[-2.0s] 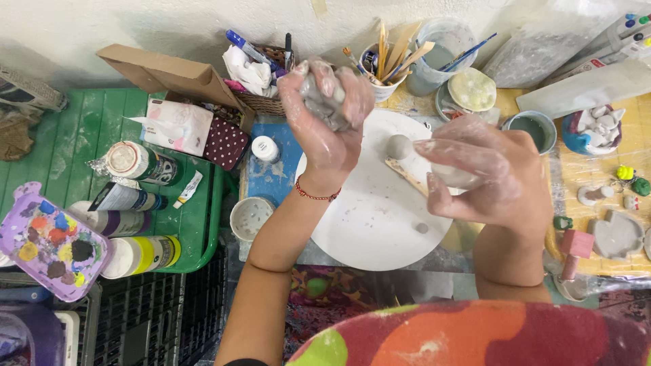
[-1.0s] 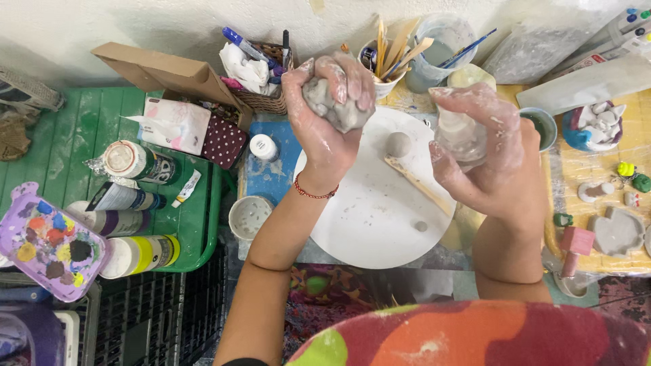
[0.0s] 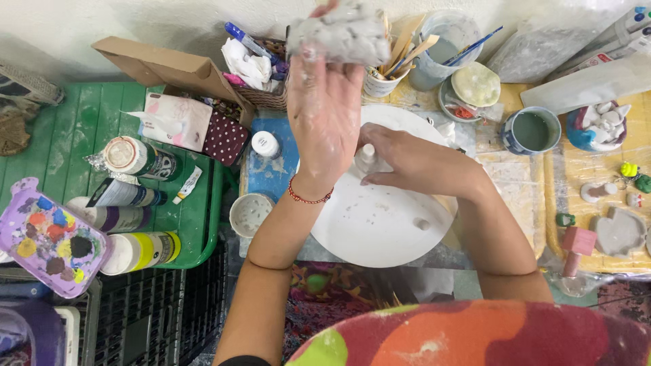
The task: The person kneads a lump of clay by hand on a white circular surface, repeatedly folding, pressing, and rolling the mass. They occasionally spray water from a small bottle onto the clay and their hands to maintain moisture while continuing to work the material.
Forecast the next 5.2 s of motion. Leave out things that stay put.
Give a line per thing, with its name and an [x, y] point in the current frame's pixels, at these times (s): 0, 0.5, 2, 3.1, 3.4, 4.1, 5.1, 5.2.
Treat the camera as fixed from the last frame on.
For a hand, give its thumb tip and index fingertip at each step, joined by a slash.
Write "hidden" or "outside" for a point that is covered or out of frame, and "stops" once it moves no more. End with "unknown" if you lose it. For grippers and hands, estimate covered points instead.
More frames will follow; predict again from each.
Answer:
large lump of gray clay: [339, 39] [438, 83] [475, 112] [440, 144] [427, 142] [446, 159] [419, 155] [420, 155]
left hand: [317, 68]/[317, 30] [424, 109]/[411, 28] [435, 153]/[445, 77] [412, 162]/[442, 91] [392, 108]/[425, 47] [420, 146]/[441, 94] [398, 127]/[390, 121] [395, 126]/[387, 116]
right hand: [366, 185]/[354, 145] [460, 121]/[468, 42] [509, 111]/[513, 61] [445, 158]/[473, 68] [401, 183]/[449, 96] [425, 166]/[432, 132] [398, 161]/[401, 125] [397, 162]/[400, 129]

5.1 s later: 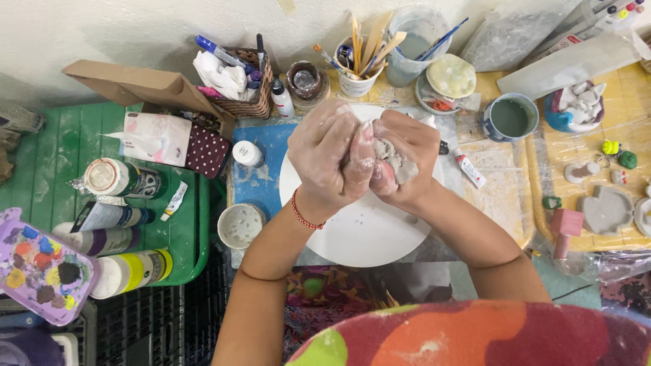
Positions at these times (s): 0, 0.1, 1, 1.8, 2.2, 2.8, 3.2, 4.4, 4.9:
large lump of gray clay: [390, 156] [391, 155] [372, 135] [388, 156] [369, 136] [351, 142] [393, 104] [416, 131] [394, 131]
left hand: [364, 130]/[356, 124] [361, 129]/[354, 120] [322, 84]/[377, 73] [423, 172]/[407, 105] [368, 112]/[377, 131] [335, 108]/[338, 143] [306, 116]/[389, 67] [407, 135]/[390, 90] [376, 119]/[372, 101]
right hand: [370, 163]/[372, 127] [370, 164]/[372, 130] [353, 167]/[398, 124] [446, 135]/[475, 48] [494, 175]/[460, 89] [415, 181]/[412, 99] [362, 147]/[417, 54] [424, 92]/[440, 124] [382, 132]/[412, 104]

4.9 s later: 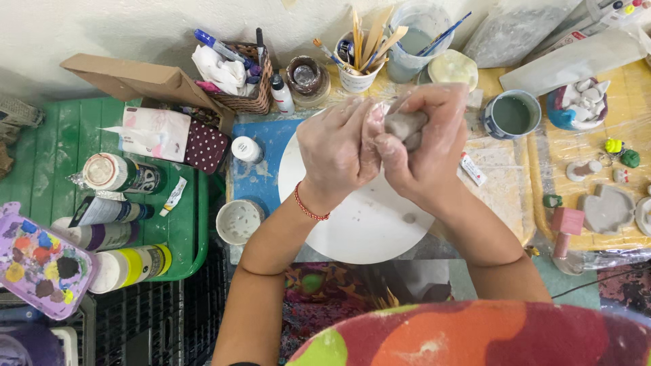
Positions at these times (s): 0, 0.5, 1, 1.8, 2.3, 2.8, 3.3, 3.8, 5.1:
large lump of gray clay: [397, 128] [391, 141] [364, 135] [368, 155] [350, 162] [439, 106] [456, 108] [451, 135] [358, 147]
left hand: [378, 115]/[374, 97] [361, 100]/[364, 123] [330, 87]/[370, 102] [342, 105]/[379, 150] [331, 111]/[352, 162] [332, 145]/[348, 60] [300, 122]/[293, 52] [339, 81]/[382, 41] [274, 122]/[354, 100]
right hand: [385, 128]/[415, 100] [373, 139]/[408, 115] [456, 111]/[450, 88] [451, 170]/[500, 76] [407, 198]/[407, 109] [418, 97]/[446, 75] [495, 79]/[466, 102] [476, 153]/[442, 104] [368, 181]/[375, 92]

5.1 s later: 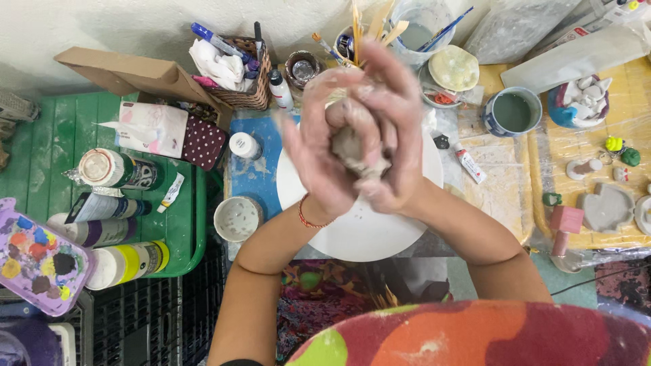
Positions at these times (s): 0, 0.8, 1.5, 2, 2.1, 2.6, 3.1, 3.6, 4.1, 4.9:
large lump of gray clay: [356, 145] [442, 71] [433, 123] [398, 138] [392, 128] [394, 138] [397, 142] [396, 135] [399, 104] [452, 121]
left hand: [270, 119]/[353, 97] [295, 121]/[302, 50] [391, 134]/[377, 72] [369, 134]/[388, 106] [388, 136]/[384, 100] [380, 122]/[376, 134] [383, 118]/[392, 118] [362, 94]/[392, 106] [352, 90]/[375, 65] [436, 170]/[419, 101]
right hand: [366, 180]/[373, 88] [501, 36]/[439, 54] [510, 88]/[425, 115] [389, 156]/[399, 94] [395, 146]/[401, 102] [387, 140]/[396, 131] [409, 121]/[401, 123] [485, 97]/[424, 121] [519, 73]/[455, 106] [547, 92]/[482, 108]

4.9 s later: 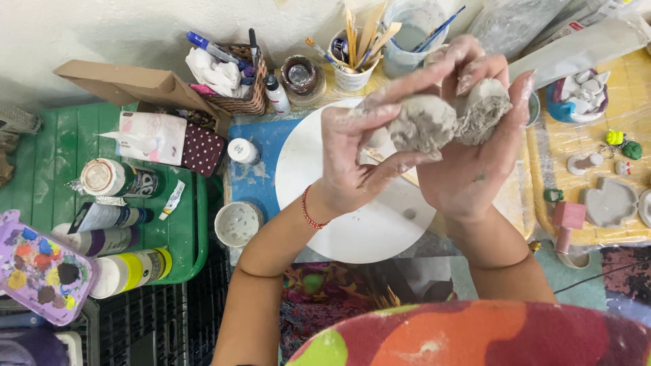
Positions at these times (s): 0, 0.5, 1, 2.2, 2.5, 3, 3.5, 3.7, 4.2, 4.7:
large lump of gray clay: [439, 120] [433, 124] [434, 125] [323, 116] [325, 124] [308, 101] [338, 91] [342, 91] stops
small clear spray bottle: hidden hidden hidden hidden [378, 159] [431, 131] [467, 88] [418, 150] [407, 146] [421, 139]
left hand: [426, 169]/[404, 101] [416, 157]/[403, 96] [413, 155]/[406, 105] [379, 118]/[266, 40] [380, 133]/[291, 54] [366, 103]/[243, 22] [381, 100]/[315, 51] [378, 94]/[305, 35] [382, 91]/[307, 32] [381, 91]/[312, 34]
right hand: [533, 88]/[470, 106] [509, 103]/[461, 72] [502, 93]/[447, 51] [349, 182]/[338, 129] [361, 179]/[343, 138] [431, 168]/[403, 119] [421, 114]/[499, 18] [391, 147]/[394, 129] [380, 152]/[376, 126] [383, 134]/[405, 112]

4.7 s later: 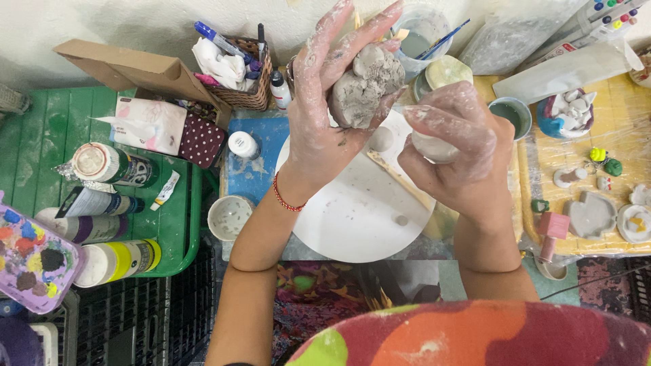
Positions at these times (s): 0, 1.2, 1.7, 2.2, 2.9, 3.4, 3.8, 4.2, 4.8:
large lump of gray clay: [365, 86] [359, 83] [363, 84] [358, 87] [352, 106] [353, 128] [357, 136] [371, 103] [350, 115]
small clear spray bottle: [437, 139] [444, 128] [456, 128] [460, 126] [435, 159] [428, 172] [429, 178] [446, 172] [464, 171]
left hand: [399, 92]/[343, 29] [392, 88]/[324, 20] [395, 85]/[339, 26] [391, 94]/[334, 23] [399, 120]/[347, 52] [402, 147]/[340, 104] [401, 148]/[342, 119] [413, 148]/[352, 82] [403, 114]/[347, 66]
right hand: [397, 134]/[427, 112] [410, 122]/[426, 96] [425, 111]/[454, 102] [428, 117]/[461, 92] [402, 154]/[412, 134] [400, 170]/[400, 145] [399, 180]/[393, 158] [412, 166]/[411, 152] [423, 154]/[476, 143]

